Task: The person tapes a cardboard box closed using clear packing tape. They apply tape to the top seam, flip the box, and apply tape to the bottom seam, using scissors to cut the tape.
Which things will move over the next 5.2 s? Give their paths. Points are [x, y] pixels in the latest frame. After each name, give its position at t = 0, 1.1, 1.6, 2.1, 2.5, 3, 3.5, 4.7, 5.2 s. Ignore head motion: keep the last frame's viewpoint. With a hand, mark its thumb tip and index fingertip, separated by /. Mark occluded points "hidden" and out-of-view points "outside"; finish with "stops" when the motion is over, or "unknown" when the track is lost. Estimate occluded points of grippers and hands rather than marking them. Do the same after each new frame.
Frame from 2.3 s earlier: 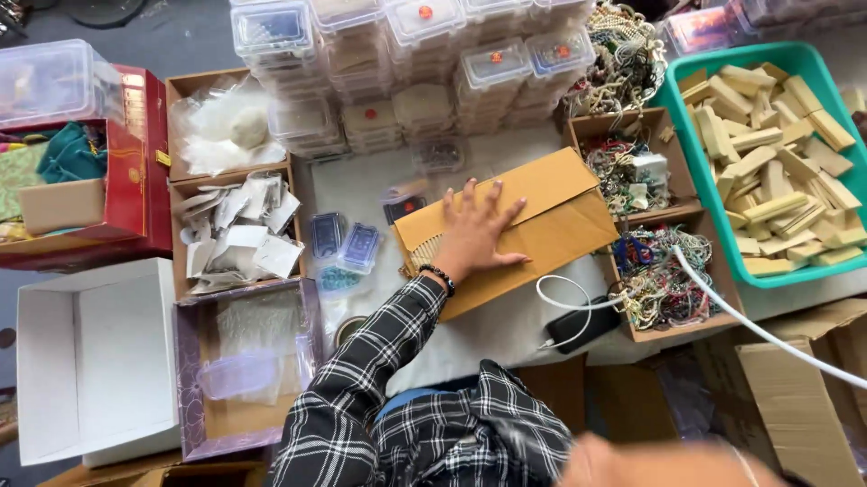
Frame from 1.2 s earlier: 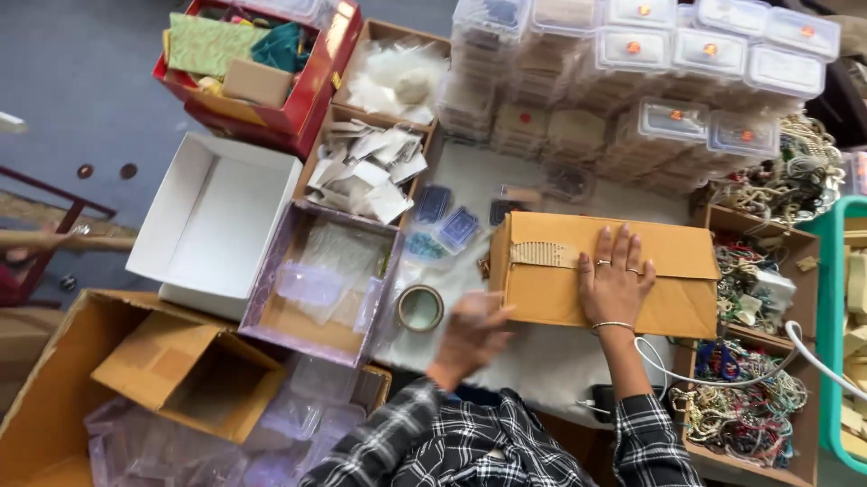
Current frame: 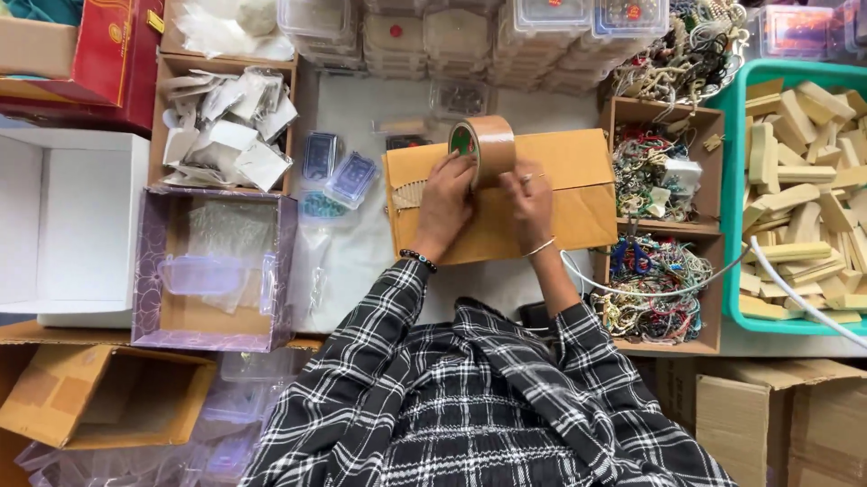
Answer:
roll of brown packing tape: [482, 149] [486, 153] [490, 155] [491, 158] [503, 153] [503, 143] stops
left hand: [464, 191]/[474, 167] [484, 197]/[472, 171] [480, 197]/[478, 171] [473, 199]/[482, 175] [477, 190]/[486, 170] stops
right hand: [511, 178]/[510, 181] [501, 191]/[500, 176] [497, 190]/[501, 171] [505, 187]/[506, 161] [503, 182]/[531, 148] [490, 173]/[505, 169] [487, 195]/[518, 171] [519, 165]/[519, 156] [518, 169]/[519, 159]

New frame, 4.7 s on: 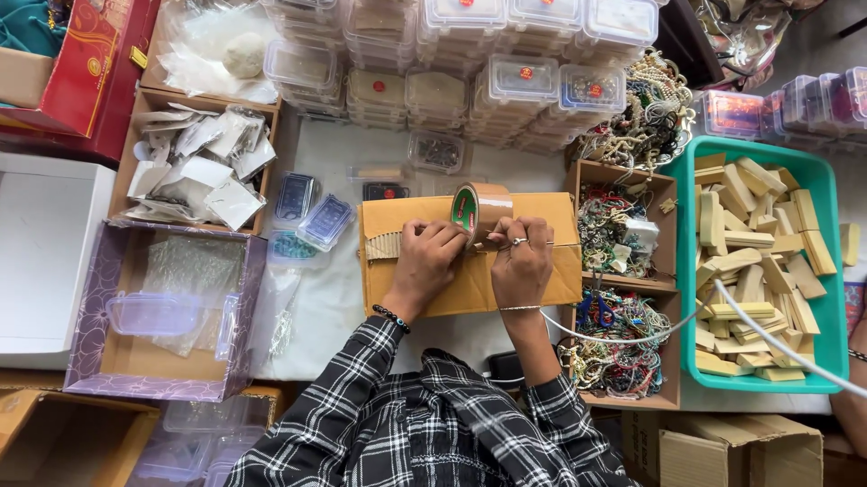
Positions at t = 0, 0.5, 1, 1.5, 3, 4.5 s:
left hand: [459, 250]/[465, 238] [458, 247]/[464, 235] [463, 247]/[465, 235] [459, 248]/[466, 233] [459, 250]/[465, 238] [477, 261]/[470, 249]
right hand: [499, 234]/[500, 226] [498, 237]/[500, 229] [464, 247]/[498, 222] [468, 248]/[489, 247] [487, 245]/[499, 217] [488, 241]/[487, 215]

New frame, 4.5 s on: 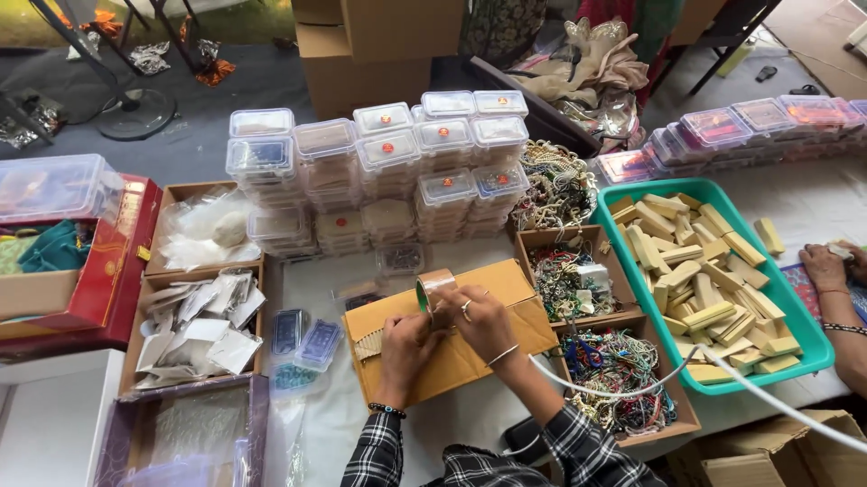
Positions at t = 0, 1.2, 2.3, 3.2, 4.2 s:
roll of brown packing tape: [436, 294] [440, 295] [434, 293] [430, 283] [434, 324]
left hand: [445, 332]/[436, 323] [441, 336]/[437, 323] [435, 328]/[427, 324] [430, 310]/[422, 307] [446, 330]/[416, 287]
right hand: [445, 307]/[437, 286] [450, 305]/[448, 288] [450, 318]/[452, 321] [448, 312]/[454, 312] [448, 260]/[450, 242]

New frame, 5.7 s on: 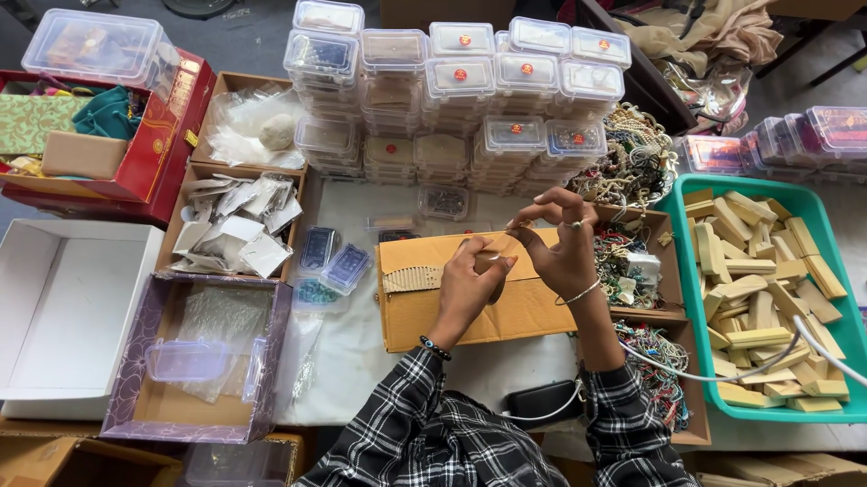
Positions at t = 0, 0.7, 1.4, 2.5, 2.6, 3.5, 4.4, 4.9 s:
roll of brown packing tape: [485, 271] [483, 265] [475, 264] [519, 306] [527, 313] [518, 291] [599, 324] [626, 284]
left hand: [511, 259]/[492, 245] [517, 256]/[500, 249] [491, 253]/[485, 249] [511, 187]/[519, 176] [517, 189]/[528, 178] [525, 207]/[545, 195] [523, 72]/[536, 63] [468, 168]/[474, 171]
right hand: [511, 229]/[542, 202] [522, 238]/[542, 219] [510, 272]/[560, 234] [505, 338]/[527, 306] [503, 341]/[535, 303] [500, 322]/[516, 307] [581, 337]/[615, 289] [633, 280]/[637, 254]

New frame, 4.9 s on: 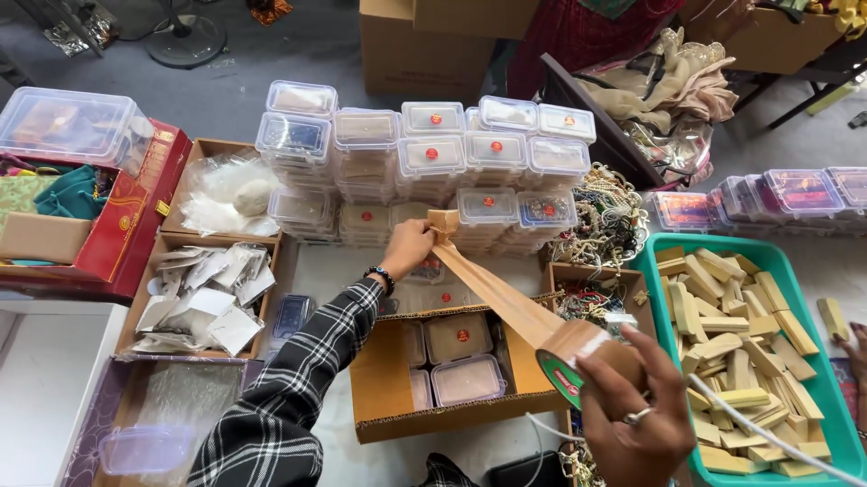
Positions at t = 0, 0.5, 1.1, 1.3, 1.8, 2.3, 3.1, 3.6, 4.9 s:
brown cardboard box: [458, 368] [458, 368] [458, 368] [458, 368] [458, 368] [458, 368] [458, 368] [460, 371] [447, 348]
roll of brown packing tape: [588, 365] [541, 311] [515, 311] [504, 320] [500, 328] [504, 334] [506, 310] [510, 315] [496, 378]
left hand: [435, 232]/[441, 234] [431, 286]/[435, 295] [439, 303]/[439, 307] [443, 327]/[440, 328] [440, 322]/[435, 305] [438, 317]/[453, 314] [436, 321]/[454, 315] [454, 311]/[452, 314] [453, 328]/[466, 309]
right hand: [589, 378]/[590, 357] [532, 275]/[517, 248] [469, 246]/[468, 230] [460, 251]/[459, 238] [463, 281]/[463, 272] [478, 286]/[474, 276] [482, 293]/[483, 281] [488, 299]/[487, 284] [485, 358]/[480, 338]

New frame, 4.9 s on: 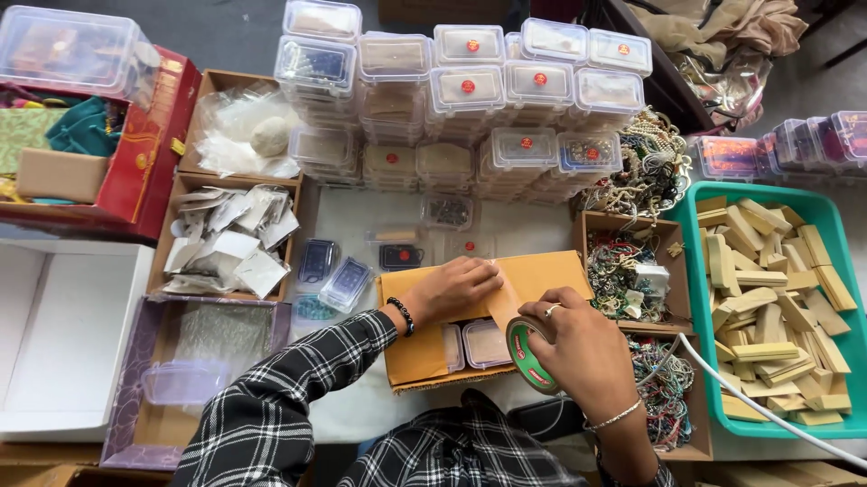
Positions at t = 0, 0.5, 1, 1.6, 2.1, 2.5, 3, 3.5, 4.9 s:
brown cardboard box: [488, 321] [490, 327] [484, 338] [488, 322] [489, 320] [492, 320] [499, 318] [494, 321] [495, 313]
roll of brown packing tape: [539, 354] [535, 346] [534, 345] [526, 334] [517, 380] [511, 420] [515, 403] stops
left hand: [488, 294]/[502, 274] [476, 370]/[499, 273] [483, 409]/[507, 298] [471, 350]/[498, 278] [474, 326]/[484, 279] [473, 319]/[491, 279] [525, 314]/[535, 276] [528, 339]/[534, 300] [514, 378]/[498, 374]
right hand: [528, 333]/[522, 312] [529, 329]/[524, 306] [522, 320]/[518, 303] [514, 310]/[512, 294] [513, 378]/[511, 343] [506, 424]/[508, 388] [501, 410]/[502, 382] [497, 417]/[498, 393] [609, 360]/[627, 337]

